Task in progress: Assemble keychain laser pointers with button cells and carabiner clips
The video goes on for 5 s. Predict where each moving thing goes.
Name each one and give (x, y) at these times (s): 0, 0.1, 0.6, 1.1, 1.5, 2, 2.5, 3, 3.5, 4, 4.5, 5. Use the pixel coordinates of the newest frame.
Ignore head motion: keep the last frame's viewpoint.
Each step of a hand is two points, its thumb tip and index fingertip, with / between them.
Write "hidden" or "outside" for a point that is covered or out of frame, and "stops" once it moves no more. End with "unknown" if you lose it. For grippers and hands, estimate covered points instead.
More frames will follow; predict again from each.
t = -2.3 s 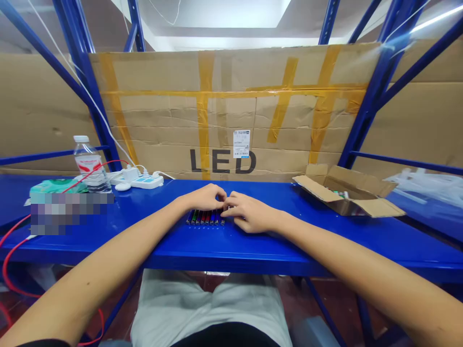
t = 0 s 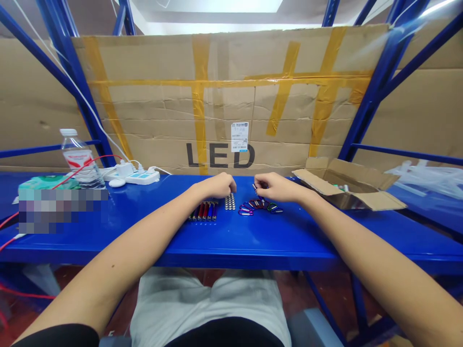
purple laser pointer barrel: (255, 188) (254, 188) (254, 189) (254, 188) (251, 187) (247, 188) (246, 189) (247, 189) (247, 189) (246, 189) (244, 189) (240, 186)
left hand: (224, 191)/(235, 194) (226, 192)/(237, 195) (224, 193)/(233, 196) (218, 190)/(227, 193) (196, 190)/(205, 194) (201, 196)/(205, 197) (201, 197)/(203, 198) (200, 198)/(201, 197) (204, 196)/(204, 196) (206, 194)/(207, 193) (214, 180)/(219, 178) (238, 185)/(241, 185)
right hand: (260, 192)/(262, 191) (260, 193)/(261, 192) (259, 193)/(261, 193) (259, 193)/(262, 192) (256, 192)/(258, 191) (248, 194)/(245, 192) (248, 195)/(245, 193) (248, 196)/(245, 194) (248, 196)/(246, 194) (248, 196)/(245, 194) (245, 194)/(242, 193) (241, 194)/(237, 193)

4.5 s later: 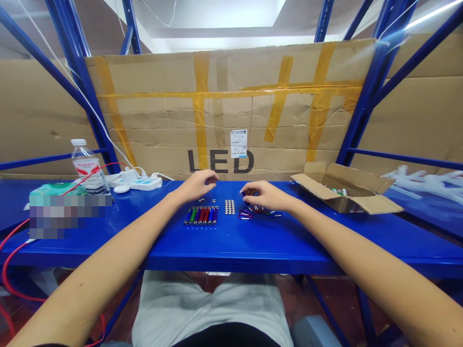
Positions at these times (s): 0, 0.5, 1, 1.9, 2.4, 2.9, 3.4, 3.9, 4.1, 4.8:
left hand: (215, 185)/(219, 184) (237, 190)/(240, 190) (236, 191)/(244, 189) (213, 184)/(217, 186) (201, 199)/(209, 199) (209, 194)/(214, 193) (238, 191)/(244, 190) (207, 188)/(213, 188) (196, 200)/(201, 200) (196, 201)/(197, 202)

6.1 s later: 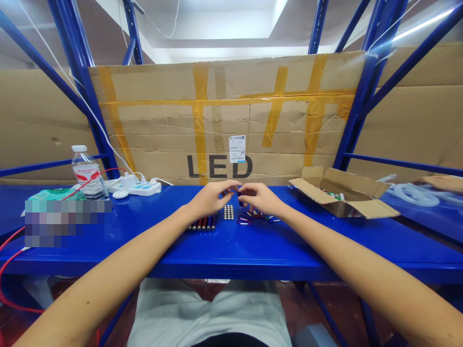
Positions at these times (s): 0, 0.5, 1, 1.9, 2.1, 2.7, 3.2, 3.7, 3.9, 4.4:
small silver end cap: (213, 204) (213, 204) (227, 187) (234, 191) (234, 191) (235, 192) (235, 193) stops
left hand: (232, 193)/(242, 187) (213, 203)/(215, 202) (225, 190)/(226, 190) (234, 194)/(234, 193) (235, 193)/(234, 193) (236, 195)/(235, 196) (236, 195)/(235, 196) stops

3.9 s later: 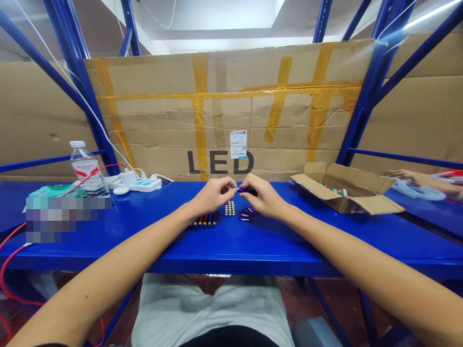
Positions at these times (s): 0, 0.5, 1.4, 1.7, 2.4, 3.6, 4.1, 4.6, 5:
purple laser pointer barrel: (241, 190) (240, 192) (241, 190) (241, 190) hidden (246, 197) stops
left hand: (237, 192)/(236, 193) (237, 194)/(237, 195) (236, 191)/(236, 193) (236, 192)/(236, 192) (234, 182)/(226, 182) (227, 182)/(221, 182) (224, 185)/(219, 183) (216, 203)/(217, 199) (219, 195)/(221, 197)
right hand: (242, 192)/(242, 193) (242, 191)/(242, 199) (241, 192)/(241, 192) (241, 192)/(240, 193) (242, 190)/(238, 182) (254, 185)/(251, 184) (253, 186)/(250, 186) (251, 194)/(247, 194) (251, 195)/(242, 197)

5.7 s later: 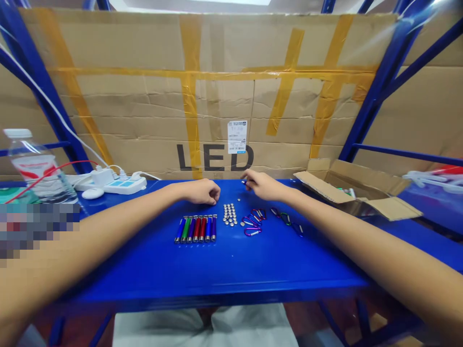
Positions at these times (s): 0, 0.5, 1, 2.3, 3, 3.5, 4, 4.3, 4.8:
small open cardboard box of parts: (353, 193) (353, 193) (353, 193) (317, 174) (270, 181) stops
purple laser pointer barrel: (245, 180) (262, 181) (280, 190) hidden hidden hidden hidden hidden hidden
left hand: (214, 204)/(215, 204) (210, 201)/(211, 204) (193, 193)/(190, 200) (215, 180)/(214, 183) (262, 165)/(265, 170) (252, 170)/(253, 175) (261, 171)/(263, 174) (262, 177)/(262, 182) (261, 176)/(266, 180)
right hand: (249, 184)/(241, 182) (252, 186)/(251, 189) (268, 189)/(270, 199) (300, 182)/(295, 180) (266, 195)/(264, 198) stops

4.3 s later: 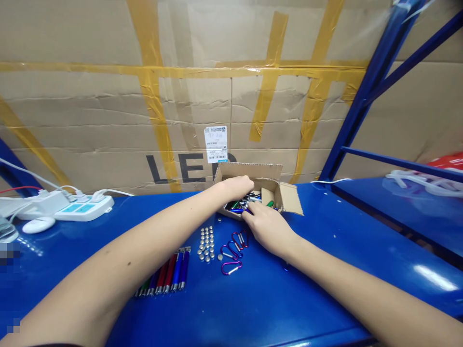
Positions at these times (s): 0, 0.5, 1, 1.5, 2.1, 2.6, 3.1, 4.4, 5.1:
small open cardboard box of parts: (252, 196) (253, 195) (251, 195) (251, 197) (246, 203) (252, 195) stops
left hand: (245, 191)/(245, 196) (243, 191)/(249, 195) (195, 183)/(201, 187) (176, 220)/(184, 221) (244, 190)/(246, 198) (250, 194)/(249, 199) (248, 196)/(252, 195) (239, 203)/(243, 202) (244, 196)/(243, 195)
right hand: (249, 218)/(246, 218) (249, 216)/(247, 217) (251, 215)/(249, 217) (251, 217)/(247, 216) (273, 213)/(271, 208) (270, 211)/(271, 216) stops

